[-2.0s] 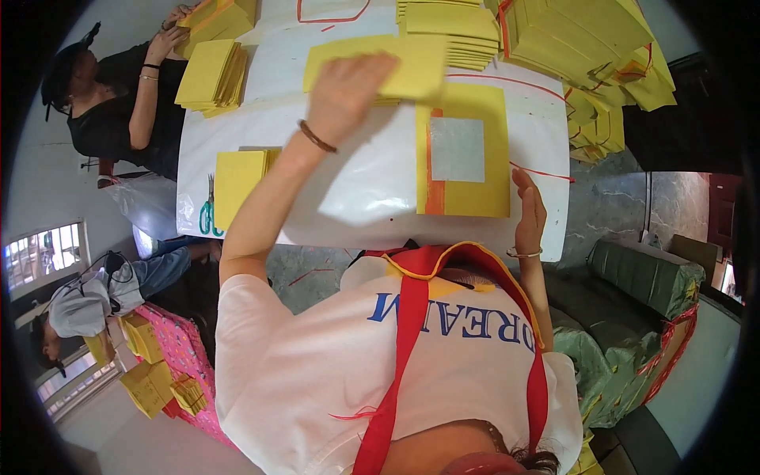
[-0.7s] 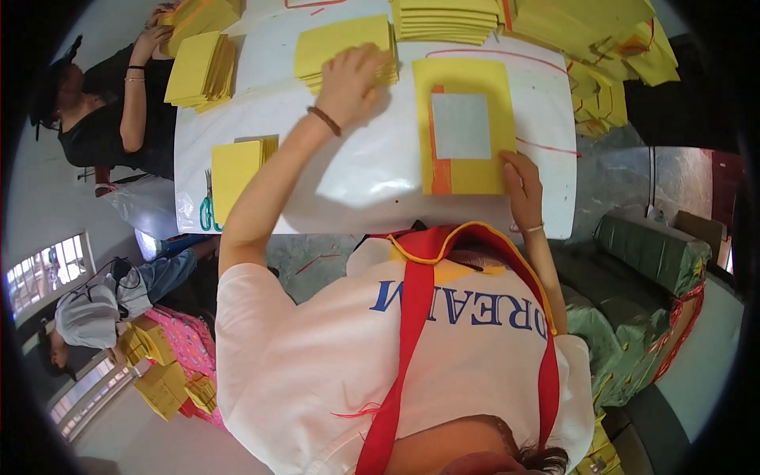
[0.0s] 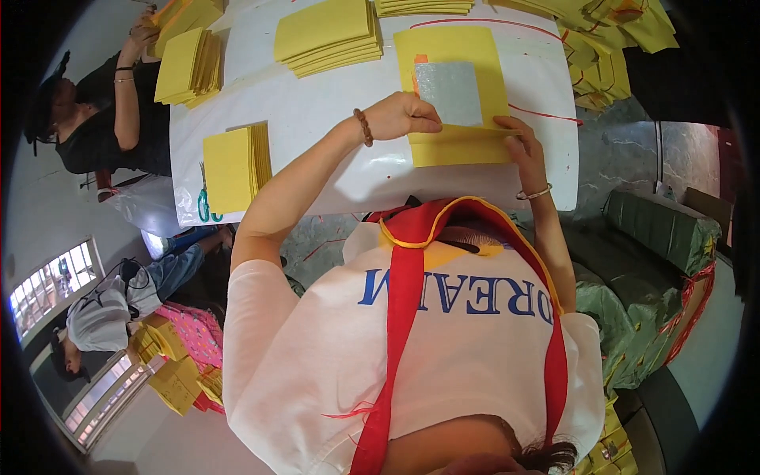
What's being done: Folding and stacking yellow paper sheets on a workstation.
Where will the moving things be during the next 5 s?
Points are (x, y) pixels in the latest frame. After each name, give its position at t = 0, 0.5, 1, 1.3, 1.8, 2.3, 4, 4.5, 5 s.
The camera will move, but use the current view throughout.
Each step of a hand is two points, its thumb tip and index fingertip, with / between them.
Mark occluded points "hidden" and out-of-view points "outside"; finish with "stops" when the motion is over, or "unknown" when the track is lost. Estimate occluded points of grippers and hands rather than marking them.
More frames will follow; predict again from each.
left hand: (438, 130)/(436, 130) (435, 125)/(434, 127) (440, 153)/(460, 136) (432, 172)/(461, 140) (433, 133)/(443, 121) (408, 124)/(427, 105) (415, 102)/(407, 101) (472, 120)/(470, 89) (465, 125)/(467, 95)
right hand: (511, 133)/(500, 119) (492, 139)/(497, 119) (493, 135)/(496, 117) (495, 129)/(497, 115) (502, 138)/(500, 118) (500, 129)/(500, 113) (488, 103)/(498, 88) (487, 107)/(495, 92) (463, 142)/(480, 104)

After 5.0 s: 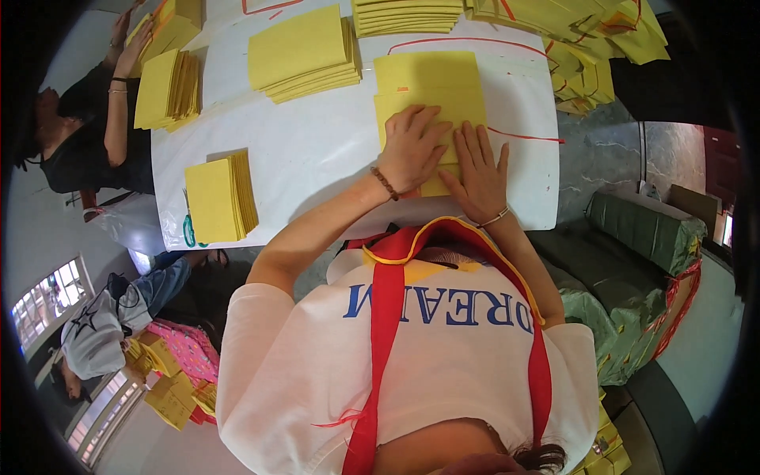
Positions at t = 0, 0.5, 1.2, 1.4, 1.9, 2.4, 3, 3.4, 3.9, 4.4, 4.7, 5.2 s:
yellow paper sheet with silver foil: (432, 126) (432, 121) (304, 45) (304, 48) (302, 47) (295, 42) stops
left hand: (445, 153)/(447, 123) (434, 145)/(444, 117) (298, 66)/(317, 38) (310, 80)/(322, 48) (312, 85)/(317, 42) (412, 187)/(421, 153) (416, 173)/(415, 167) (414, 166)/(412, 165) (414, 162)/(413, 164) (399, 169)/(412, 129) (381, 152)/(406, 136) (396, 146)/(390, 146)
right hand: (442, 170)/(461, 131) (512, 136)/(496, 122) (505, 154)/(495, 142) (501, 153)/(493, 139) (483, 153)/(485, 137) (479, 152)/(479, 135) (506, 139)/(479, 136) (508, 140)/(478, 136) (485, 165)/(478, 144) (479, 153)/(477, 137) (484, 162)/(487, 137) (477, 154)/(483, 134)

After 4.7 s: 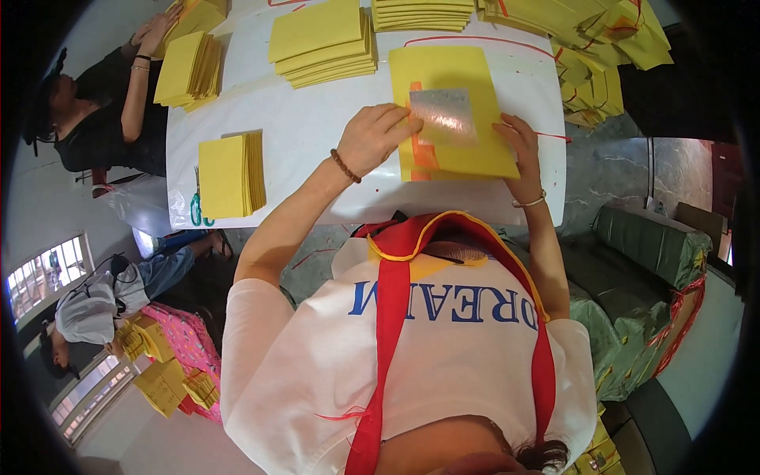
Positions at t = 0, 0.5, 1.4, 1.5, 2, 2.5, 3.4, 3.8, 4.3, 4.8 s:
yellow paper sheet with silver foil: (451, 116) (455, 121) (445, 115) (445, 115) (444, 116) (445, 115) (320, 34) (327, 24) (325, 36) (328, 42)
left hand: (393, 135)/(418, 120) (408, 131)/(402, 132) (406, 124)/(387, 101) (403, 112)/(382, 81) (455, 136)/(461, 108) (449, 154)/(458, 123) (314, 47)/(322, 22) (316, 47)/(328, 23) (328, 59)/(337, 32) (334, 71)/(342, 44)
right hand: (493, 151)/(496, 127) (486, 144)/(493, 125) (479, 131)/(487, 109) (478, 131)/(485, 110) (476, 135)/(491, 106) (461, 154)/(470, 124) (485, 118)/(480, 99) (365, 76)/(360, 54) (370, 82)/(364, 62) (368, 78)/(364, 63)

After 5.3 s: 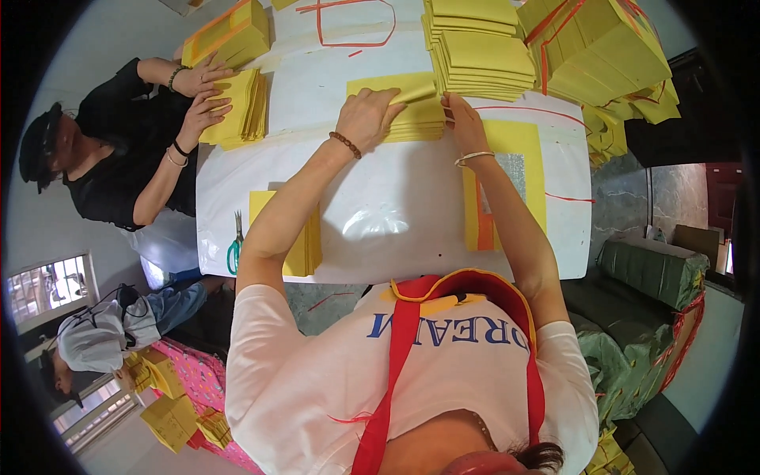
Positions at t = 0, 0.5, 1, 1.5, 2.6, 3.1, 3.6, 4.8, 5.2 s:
left hand: (399, 110)/(396, 91) (402, 124)/(405, 101) (403, 121)/(402, 92) (403, 96)/(398, 75) (469, 190)/(448, 169) (482, 245)/(492, 221) (486, 227)/(480, 221) (480, 216)/(476, 218) (474, 230)/(485, 204)
right hand: (451, 95)/(440, 96) (413, 104)/(415, 93) (447, 98)/(442, 82) (532, 184)/(536, 166) (548, 197)/(537, 178) (550, 213)/(527, 202) (552, 208)/(527, 207) (550, 213)/(528, 204) (527, 213)/(527, 196)

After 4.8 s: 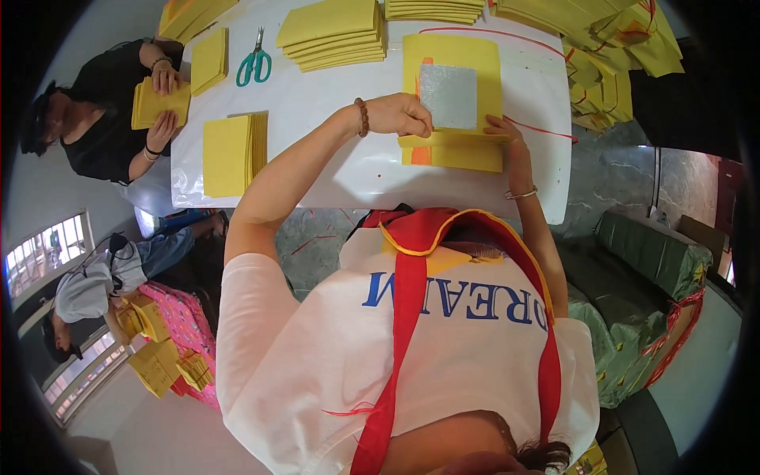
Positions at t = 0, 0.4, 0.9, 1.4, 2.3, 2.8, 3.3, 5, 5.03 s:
yellow paper sheet with silver foil: (451, 95) (453, 93) (457, 141) (456, 111) (458, 115) (456, 114) (376, 7) hidden hidden
stack of folded yellow papers: (331, 34) (331, 34) (331, 34) (331, 34) (331, 34) (331, 34) (331, 34) (344, 27) (345, 26)
left hand: (425, 136)/(423, 140) (412, 148)/(428, 121) (400, 152)/(423, 138) (413, 117)/(398, 125) (465, 135)/(470, 102) (456, 147)/(470, 116) (350, 28)/outside (336, 49)/(330, 25) (335, 48)/(329, 24)
right hand: (510, 137)/(488, 129) (489, 141)/(489, 123) (493, 163)/(486, 147) (487, 130)/(492, 110) (484, 130)/(495, 108) (481, 149)/(487, 125) (520, 108)/(507, 99) (351, 65)/(365, 41) (348, 66)/(363, 40)

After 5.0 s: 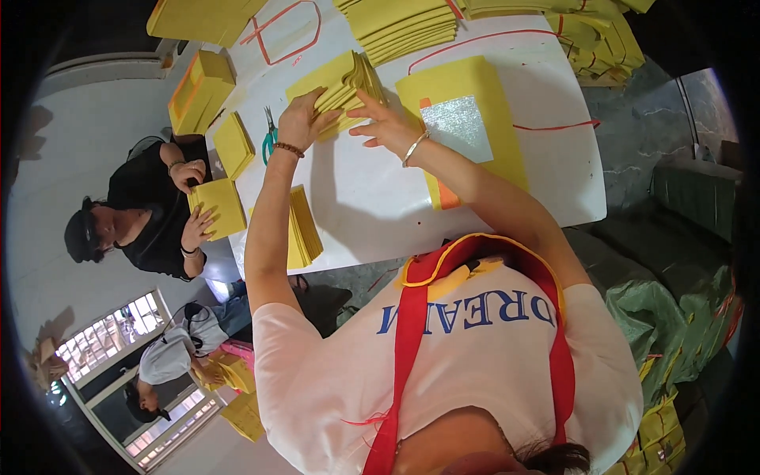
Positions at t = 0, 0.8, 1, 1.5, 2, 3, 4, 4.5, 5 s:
stack of folded yellow papers: (336, 91) (335, 90) (335, 92) (334, 93) (333, 92) (344, 93) outside outside outside
left hand: (338, 111)/(323, 89) (338, 111)/(322, 91) (336, 109)/(321, 91) (325, 105)/(311, 89) (340, 119)/(330, 95) (314, 104)/(322, 105) (263, 13)/(274, 8) (288, 4)/(299, 6) (293, 1)/(304, 2)
right hand: (355, 129)/(360, 94) (343, 134)/(357, 95) (340, 146)/(358, 103) (348, 143)/(377, 113) (362, 99)/(395, 86) (367, 88)/(374, 73) (565, 100)/(565, 90) (580, 143)/(581, 137) (569, 144)/(571, 134)

